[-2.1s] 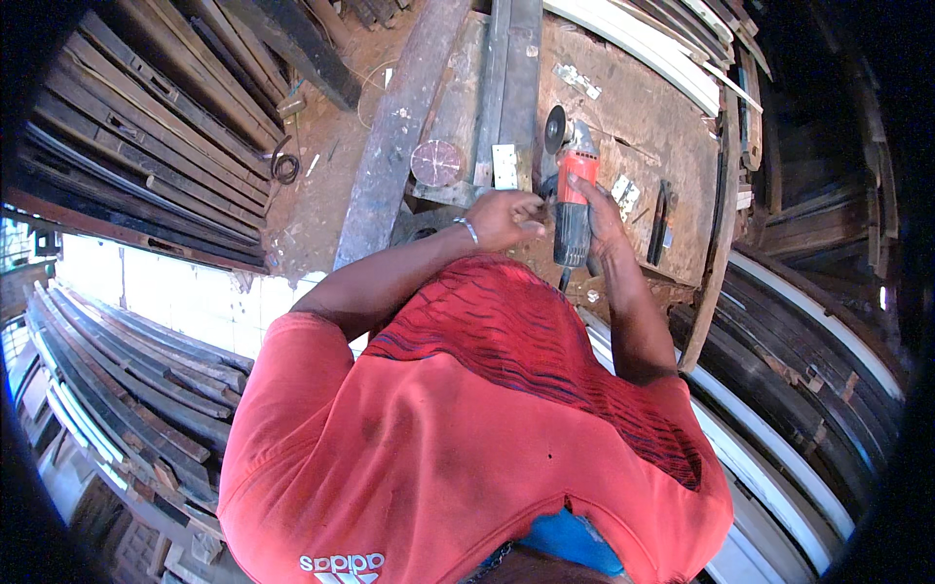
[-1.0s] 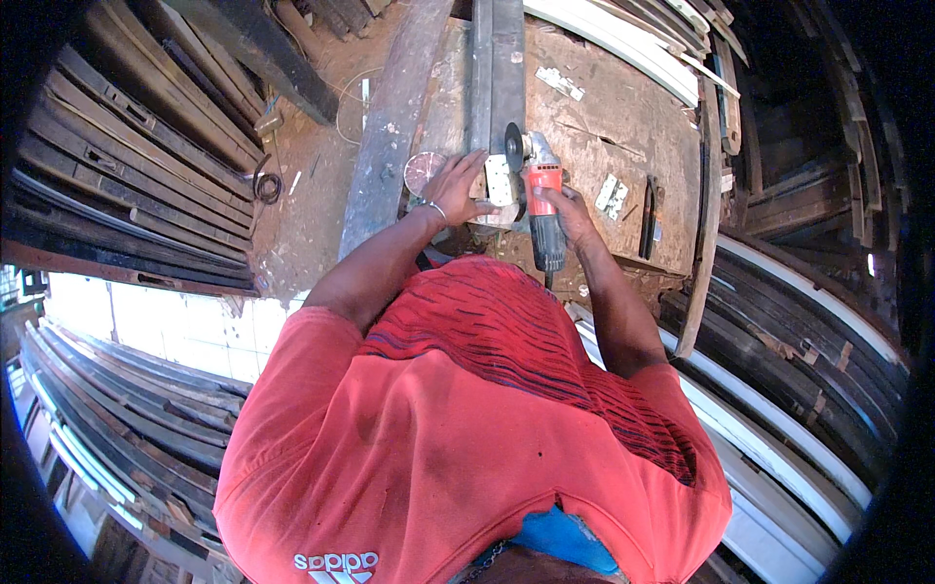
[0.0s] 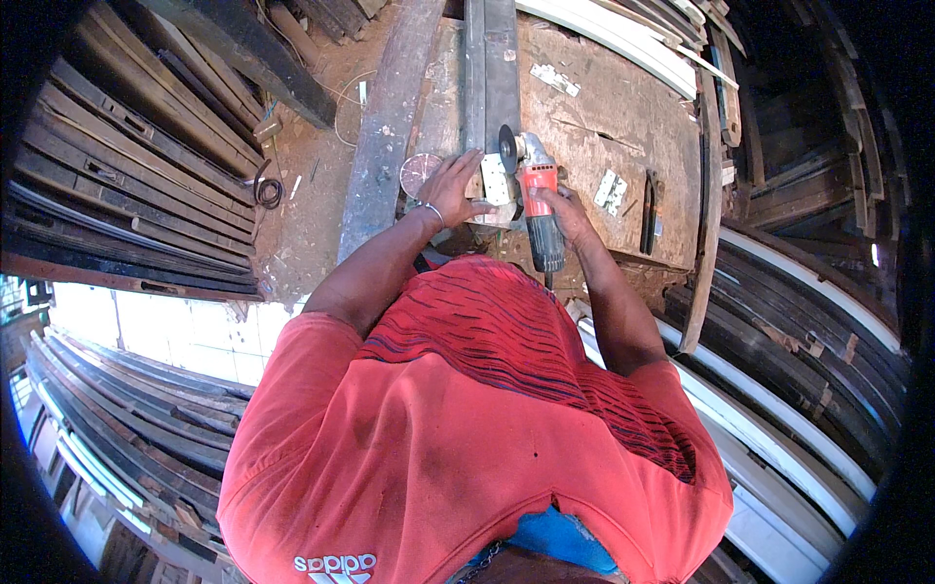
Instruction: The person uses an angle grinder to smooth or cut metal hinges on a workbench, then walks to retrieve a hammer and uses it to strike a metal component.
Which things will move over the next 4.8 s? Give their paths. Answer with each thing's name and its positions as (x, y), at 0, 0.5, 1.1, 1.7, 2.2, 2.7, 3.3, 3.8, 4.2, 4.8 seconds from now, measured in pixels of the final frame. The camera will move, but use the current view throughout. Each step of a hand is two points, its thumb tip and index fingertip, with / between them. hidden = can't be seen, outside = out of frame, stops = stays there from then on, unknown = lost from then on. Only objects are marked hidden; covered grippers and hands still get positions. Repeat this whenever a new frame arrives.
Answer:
red and black angle grinder: (539, 196) (539, 195) (539, 196) (538, 196) (538, 196) (538, 198) (540, 198) (539, 198) (554, 203) (581, 218)
right hand: (536, 191)/(533, 192) (536, 191)/(533, 191) (535, 191)/(532, 190) (534, 190)/(531, 192) (534, 192)/(531, 193) (535, 193)/(533, 194) (535, 195)/(532, 198) (535, 194)/(533, 195) (556, 197)/(547, 198) (587, 211)/(572, 210)

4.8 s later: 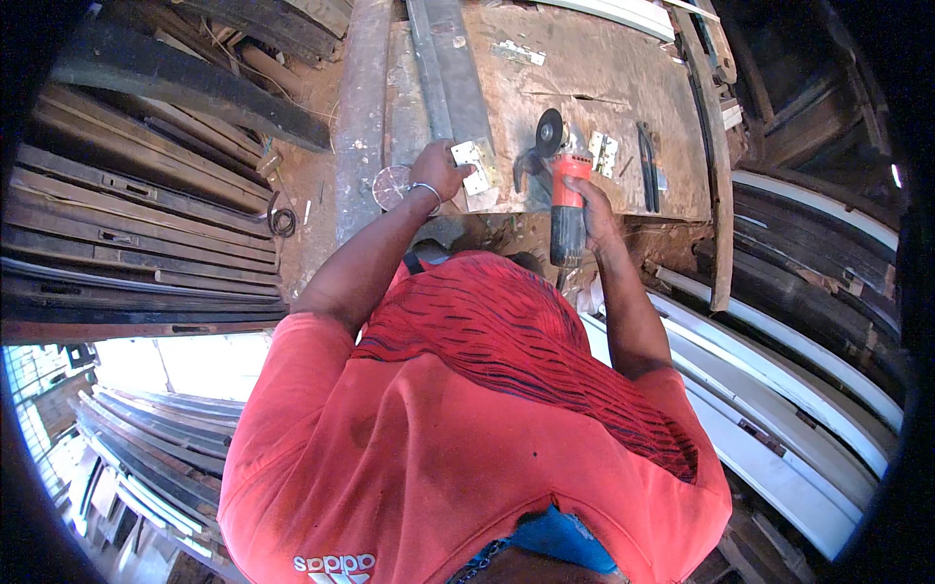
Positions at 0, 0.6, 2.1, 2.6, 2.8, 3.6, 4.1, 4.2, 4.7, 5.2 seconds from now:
red and black angle grinder: (570, 187) (574, 176) (556, 175) (524, 172) (523, 171) stops
left hand: (474, 169)/(453, 148) (489, 196)/(494, 194) (467, 153)/(461, 150) (467, 166)/(456, 162) (468, 172)/(457, 167) stops
right hand: (573, 178)/(561, 181) (576, 168)/(564, 169) (556, 164)/(547, 167) (519, 160)/(516, 165) (515, 161)/(514, 164) stops

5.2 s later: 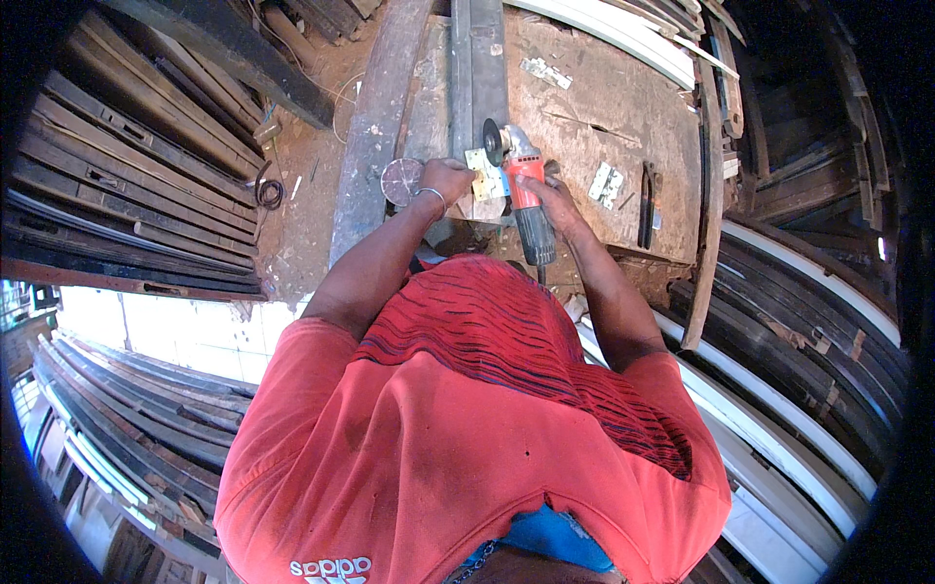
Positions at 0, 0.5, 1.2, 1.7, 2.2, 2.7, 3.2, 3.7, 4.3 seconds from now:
red and black angle grinder: (524, 188) (524, 188) (525, 188) (525, 191) (526, 191) (527, 190) (545, 200) (542, 228) (537, 239)
right hand: (522, 181)/(519, 184) (521, 180)/(520, 182) (520, 181)/(520, 185) (521, 183)/(522, 187) (521, 183)/(522, 190) (522, 182)/(523, 189) (545, 188)/(538, 191) (538, 222)/(536, 221) (532, 233)/(533, 236)

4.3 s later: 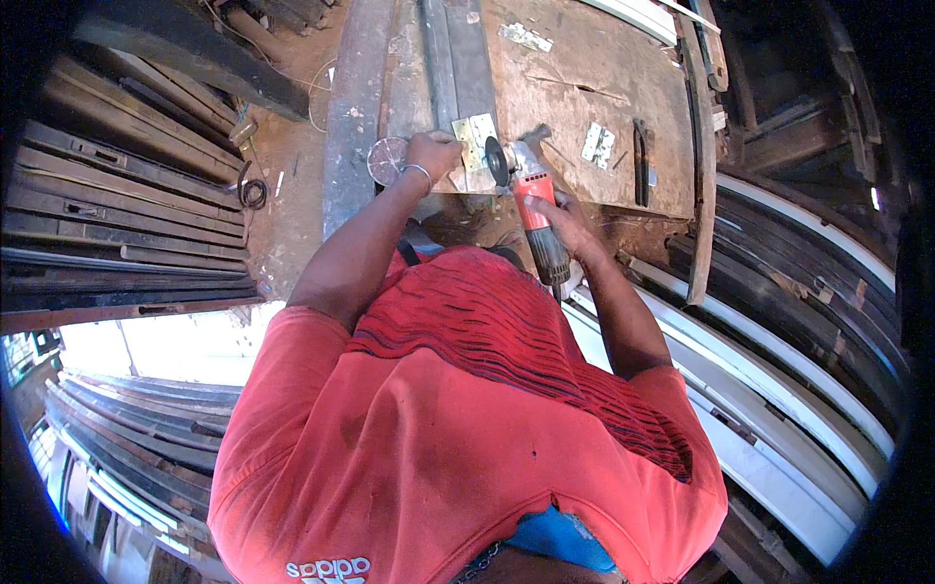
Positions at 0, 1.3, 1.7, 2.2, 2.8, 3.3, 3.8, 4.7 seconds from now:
red and black angle grinder: (535, 206) (530, 208) (529, 208) (528, 208) (591, 188) (627, 163) (681, 139) (671, 154)
left hand: (464, 146)/(459, 147) (469, 145)/(463, 145) (473, 147)/(467, 147) (469, 145)/(463, 146) (466, 146)/(461, 148) (454, 146)/(447, 147) (424, 157)/(417, 156) (415, 228)/(416, 231)
right hand: (530, 201)/(530, 204) (525, 205)/(529, 203) (526, 206)/(529, 206) (525, 207)/(529, 206) (584, 188)/(599, 184) (632, 152)/(634, 145) (693, 136)/(670, 127) (666, 161)/(672, 161)

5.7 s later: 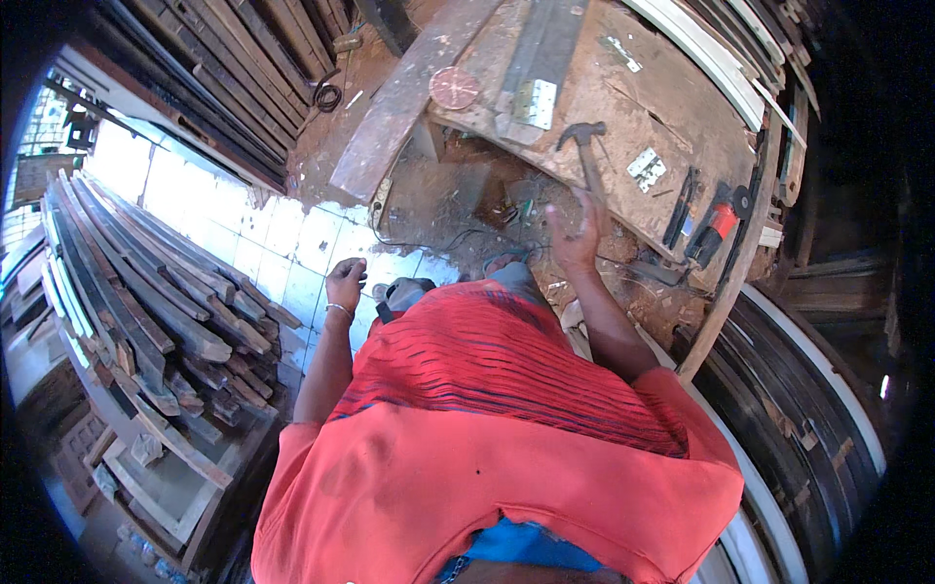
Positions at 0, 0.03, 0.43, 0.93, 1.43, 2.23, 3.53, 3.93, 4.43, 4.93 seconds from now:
left hand: (363, 262)/(363, 264) (357, 268)/(357, 269) (294, 360)/(298, 363) (319, 365)/(328, 369) (187, 318)/(198, 319) (84, 239)/(87, 241) (70, 145)/(72, 145) (91, 150)/(91, 152) (103, 106)/(104, 107) (121, 27)/(122, 29)
right hand: (554, 209)/(578, 191) (539, 209)/(562, 191) (456, 254)/(471, 250) (316, 206)/(331, 202) (165, 205)/(173, 201) (133, 173)/(138, 168) (120, 119)/(125, 117) (121, 87)/(127, 84) (124, 47)/(129, 45) (148, 24)/(150, 26)

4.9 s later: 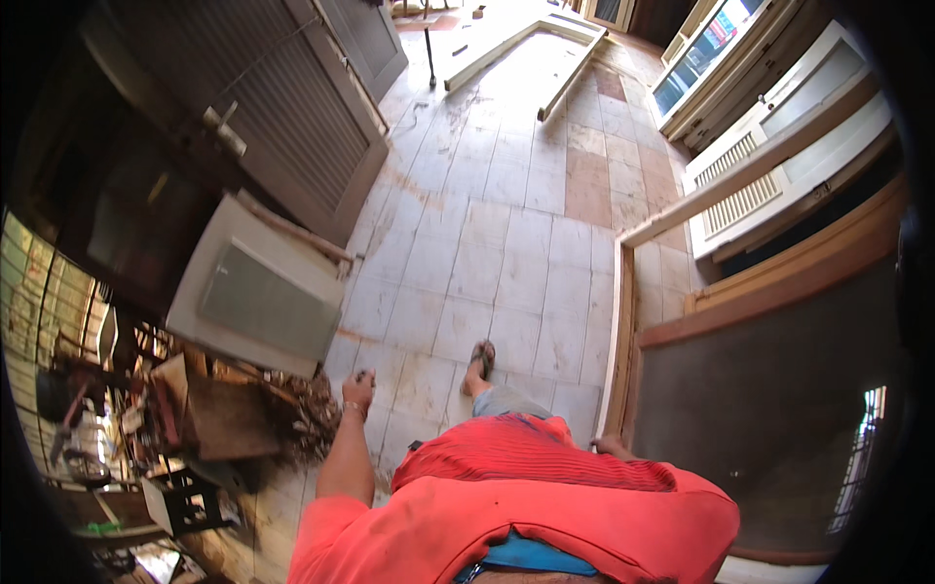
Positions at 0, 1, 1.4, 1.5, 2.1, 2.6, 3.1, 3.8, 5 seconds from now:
long thin screwdriver: hidden hidden hidden hidden hidden (478, 30) (478, 37) (467, 15) (459, 15)
left hand: (374, 372)/(372, 376) (404, 109)/(401, 116) (426, 101)/(423, 106) (437, 93)/(433, 98) (452, 34)/(452, 38) (476, 33)/(476, 36) (508, 46)/(509, 48) (499, 35)/(499, 40) (473, 28)/(471, 35)
right hand: (591, 432)/(594, 438) (556, 193)/(559, 200) (549, 120)/(556, 125) (537, 77)/(542, 82) (545, 55)/(549, 60) (524, 40)/(529, 43) (486, 49)/(487, 49) (478, 28)/(481, 31) (455, 38)/(459, 45)

